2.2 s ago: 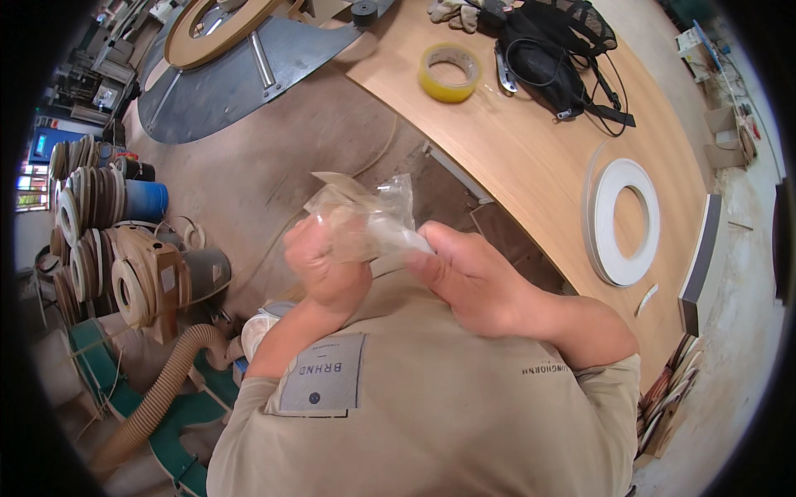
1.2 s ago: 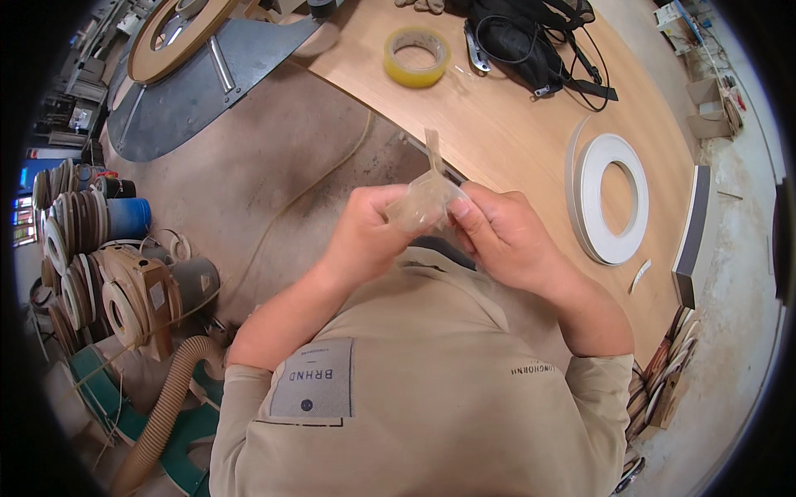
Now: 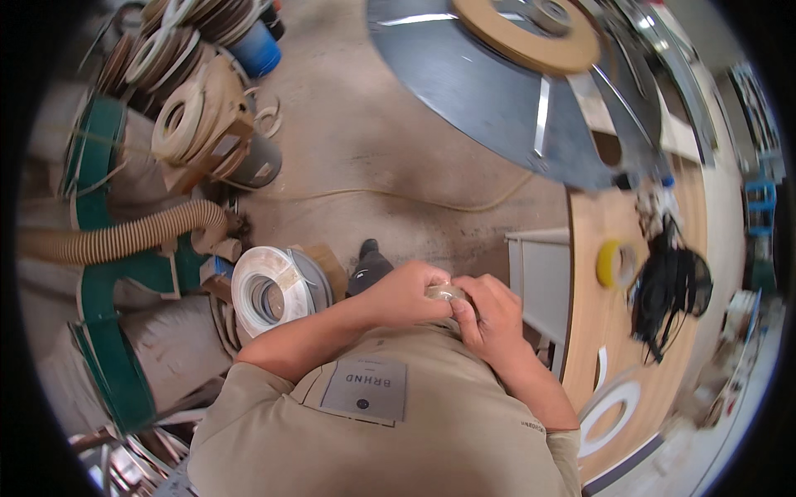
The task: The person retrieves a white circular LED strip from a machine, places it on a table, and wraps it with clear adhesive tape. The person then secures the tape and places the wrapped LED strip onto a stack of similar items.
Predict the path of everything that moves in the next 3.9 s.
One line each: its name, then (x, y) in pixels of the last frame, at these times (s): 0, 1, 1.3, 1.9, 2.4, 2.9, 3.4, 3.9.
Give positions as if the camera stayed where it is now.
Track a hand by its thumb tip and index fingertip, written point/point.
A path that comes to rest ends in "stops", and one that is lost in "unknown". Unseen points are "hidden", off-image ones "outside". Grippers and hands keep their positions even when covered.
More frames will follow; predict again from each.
crumpled clear tape: (444, 293) (183, 62) outside outside outside outside outside hidden
left hand: (453, 311)/(439, 304) (170, 73)/(194, 63) outside outside outside outside outside outside
right hand: (454, 297)/(456, 285) (187, 55)/(183, 49) outside outside outside outside outside outside

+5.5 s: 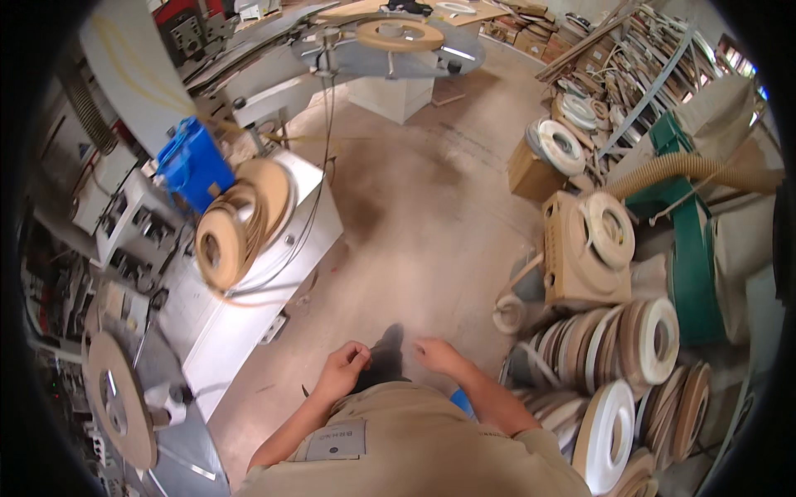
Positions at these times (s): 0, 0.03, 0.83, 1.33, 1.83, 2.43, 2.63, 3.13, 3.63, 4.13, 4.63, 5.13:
small white strip with printed label: hidden hidden (474, 10) (474, 10) (474, 10) (474, 10) (473, 13) (476, 15) (478, 14) (477, 15) (483, 18) (456, 14)
left hand: (367, 354)/(369, 359) (374, 335)/(376, 340) (503, 80)/(502, 82) (486, 34)/(482, 35) (492, 26)/(489, 26) (452, 21)/(447, 17) (452, 24)/(444, 19) (456, 19)/(449, 15) (451, 19)/(444, 17) (445, 17)/(436, 17) (440, 12)/(431, 14) (440, 10)/(428, 13)
right hand: (416, 355)/(414, 347) (424, 347)/(422, 340) (507, 153)/(504, 152) (498, 88)/(493, 88) (508, 49)/(504, 48) (478, 17)/(477, 12) (476, 18)/(474, 15) (480, 16)/(475, 15) (482, 15)/(477, 15) (481, 16)/(477, 14) (487, 18)/(484, 17) (462, 19)/(463, 17)

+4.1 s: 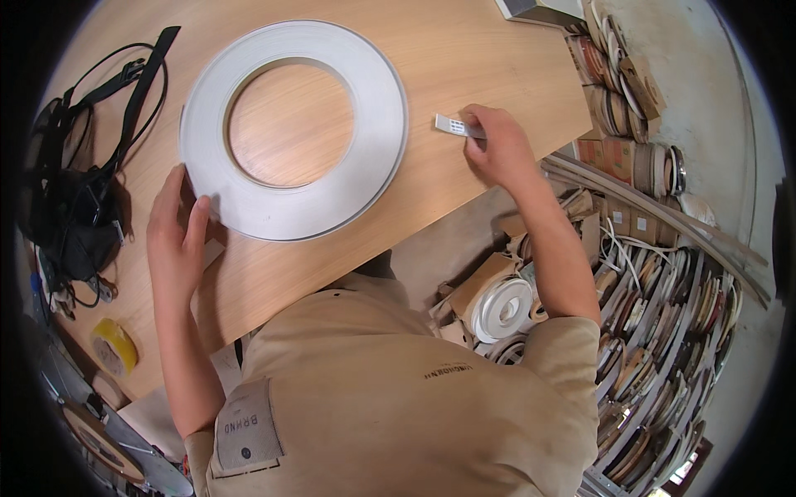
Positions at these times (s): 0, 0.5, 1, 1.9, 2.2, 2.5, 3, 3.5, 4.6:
white strip with green label: (211, 252) (211, 252) (211, 252) (205, 267) (200, 187) (295, 149) (302, 159) hidden hidden
small white strip with printed label: (456, 127) (450, 172) (228, 240) (219, 225) (237, 240) (248, 247) (244, 241) (248, 240) hidden
white ring-shaped strip roll: (294, 128) (291, 130) (288, 130) (287, 132) (293, 136) (296, 139) (301, 131) (302, 130) (342, 89)
left hand: (201, 198)/(181, 168) (205, 138)/(191, 112) (211, 120)/(192, 94) (194, 287)/(183, 275) (181, 228)/(179, 209) (265, 146)/(259, 148) (266, 163)/(276, 140) (281, 216)/(283, 185) (344, 179)/(325, 156)
right hand: (473, 135)/(471, 116) (477, 170)/(470, 159) (271, 237)/(273, 237) (256, 219)/(256, 217) (272, 230)/(266, 210) (280, 241)/(277, 221) (278, 233)/(281, 194) (293, 229)/(294, 182) (203, 363)/(159, 355)

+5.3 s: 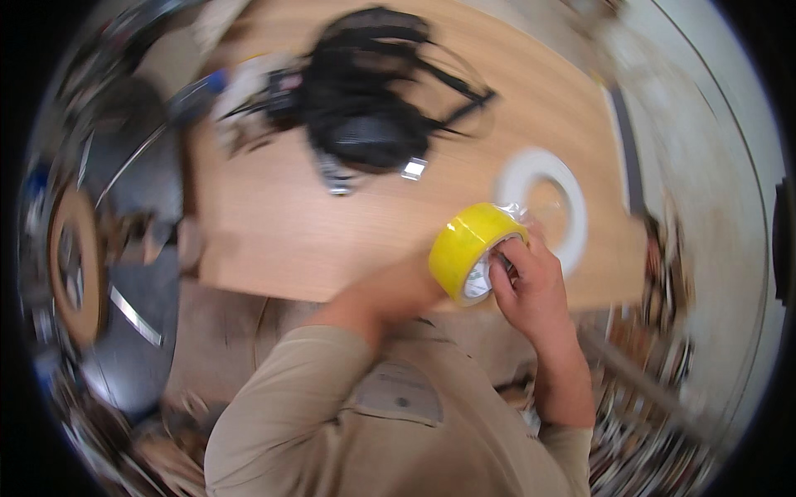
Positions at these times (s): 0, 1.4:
yellowish adhesive tape roll: (478, 253) (566, 267)
right hand: (495, 262)/(494, 249) (554, 266)/(545, 266)

